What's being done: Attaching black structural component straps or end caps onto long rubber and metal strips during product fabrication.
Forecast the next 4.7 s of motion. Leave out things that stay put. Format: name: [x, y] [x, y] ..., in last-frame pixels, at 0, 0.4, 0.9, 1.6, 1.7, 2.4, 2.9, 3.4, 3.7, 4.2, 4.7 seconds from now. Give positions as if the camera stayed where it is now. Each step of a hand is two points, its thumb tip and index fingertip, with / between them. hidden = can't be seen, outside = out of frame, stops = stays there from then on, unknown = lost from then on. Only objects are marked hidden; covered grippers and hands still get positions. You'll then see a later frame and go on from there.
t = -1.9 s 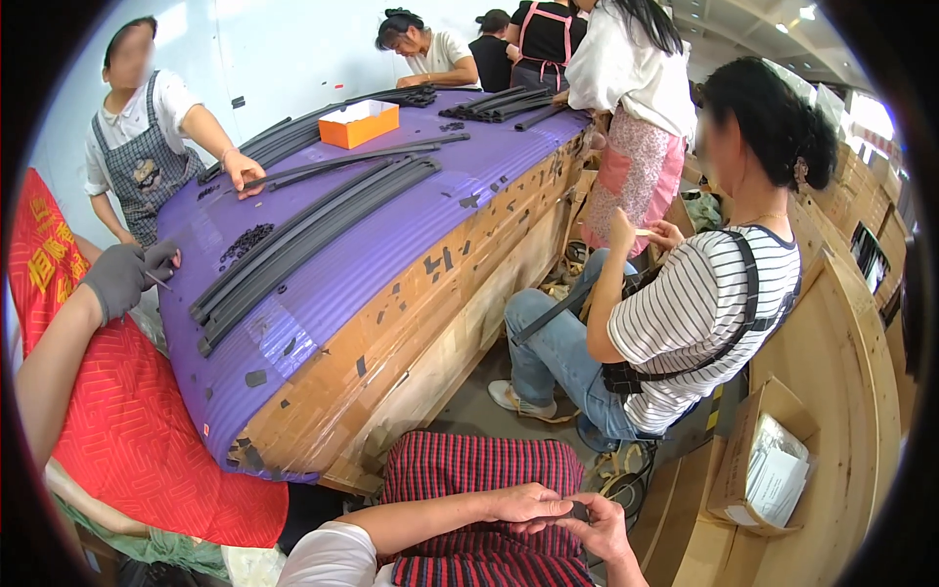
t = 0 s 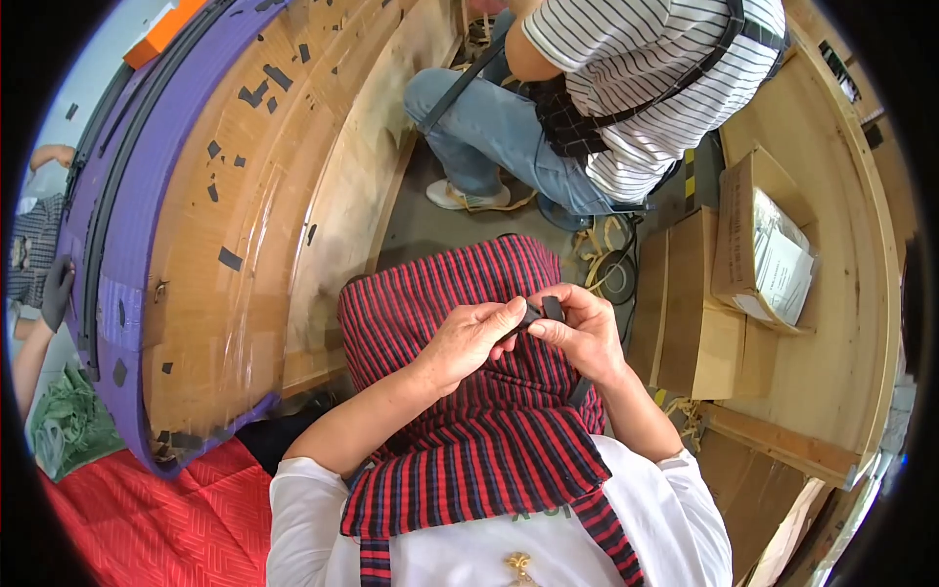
long black rubber strip: [531, 316] [528, 335] [533, 333] [537, 339] [535, 335] [536, 332] [527, 338] stops
left hand: [519, 296]/[521, 338] [526, 310]/[529, 346] [519, 309]/[529, 354] [532, 325]/[538, 361] [531, 320]/[538, 356] [527, 319]/[530, 360] stops
right hand: [537, 327]/[536, 303] [543, 341]/[542, 320] [543, 342]/[541, 323] [543, 345]/[542, 331] [543, 341]/[542, 326] [535, 343]/[534, 328] [537, 343]/[535, 329] [536, 344]/[534, 328] stops

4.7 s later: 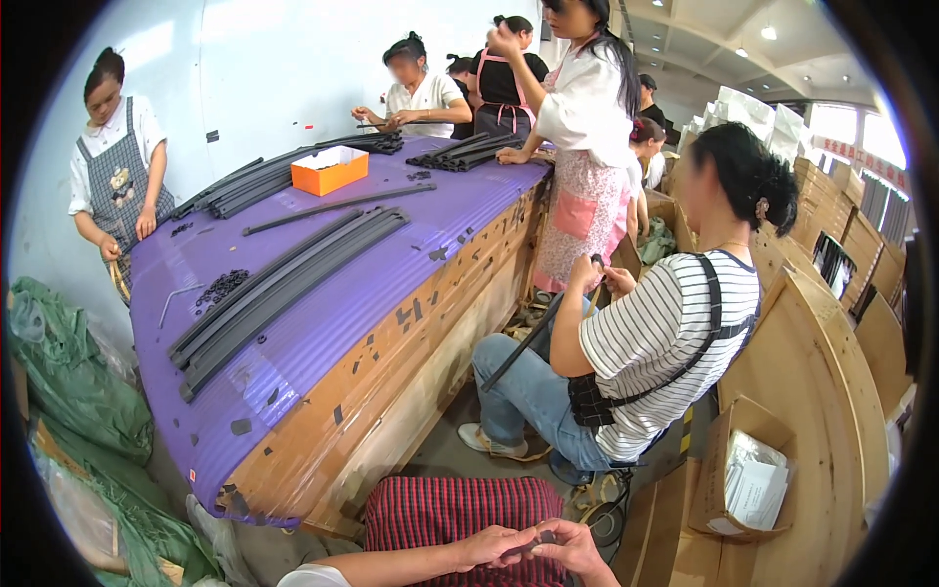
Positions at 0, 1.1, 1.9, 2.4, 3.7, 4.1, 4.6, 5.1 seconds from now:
long black rubber strip: [528, 546] [522, 544] [513, 533] [507, 538] [440, 549] [344, 543] [391, 561] [458, 560]
tan adhesive backing paper: hidden hidden [542, 513] hidden hidden [532, 519] [546, 532] [560, 526]
left hand: [531, 530]/[528, 559] [527, 524]/[528, 555] [517, 543]/[512, 543] [503, 523]/[501, 550] [443, 557]/[448, 566] [130, 463]/[173, 488] [204, 515]/[253, 525] [322, 544]/[345, 558]
right hand: [536, 548]/[534, 535] [533, 547]/[531, 536] [524, 537]/[525, 531] [509, 546]/[513, 528] [516, 539]/[511, 528] [523, 538]/[517, 533] [549, 557]/[545, 546] [583, 520]/[580, 527]

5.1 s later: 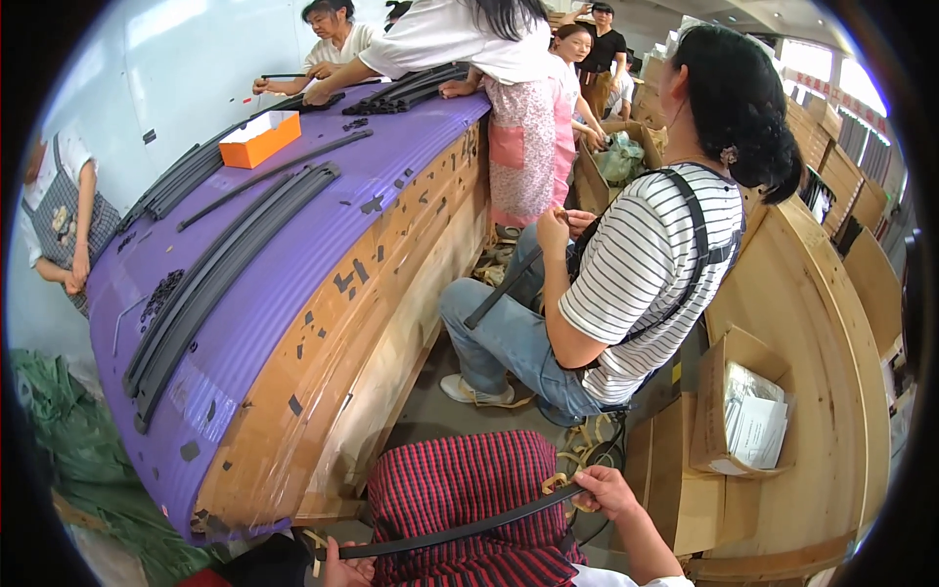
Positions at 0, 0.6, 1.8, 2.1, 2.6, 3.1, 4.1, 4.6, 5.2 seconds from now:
tan adhesive backing paper: [555, 483] [544, 490] [610, 458] [577, 462] hidden hidden hidden hidden hidden
left hand: [319, 537]/[344, 547] [324, 533]/[338, 539] [331, 526]/[342, 533] [332, 539]/[347, 558] [464, 529]/[457, 519] [477, 538]/[463, 524] [479, 540]/[463, 524] [476, 537]/[463, 523] [471, 534]/[462, 522]
right hand: [579, 475]/[577, 482] [551, 500]/[551, 500] [658, 426]/[655, 425] [592, 474]/[592, 471] [555, 481]/[559, 476] stops

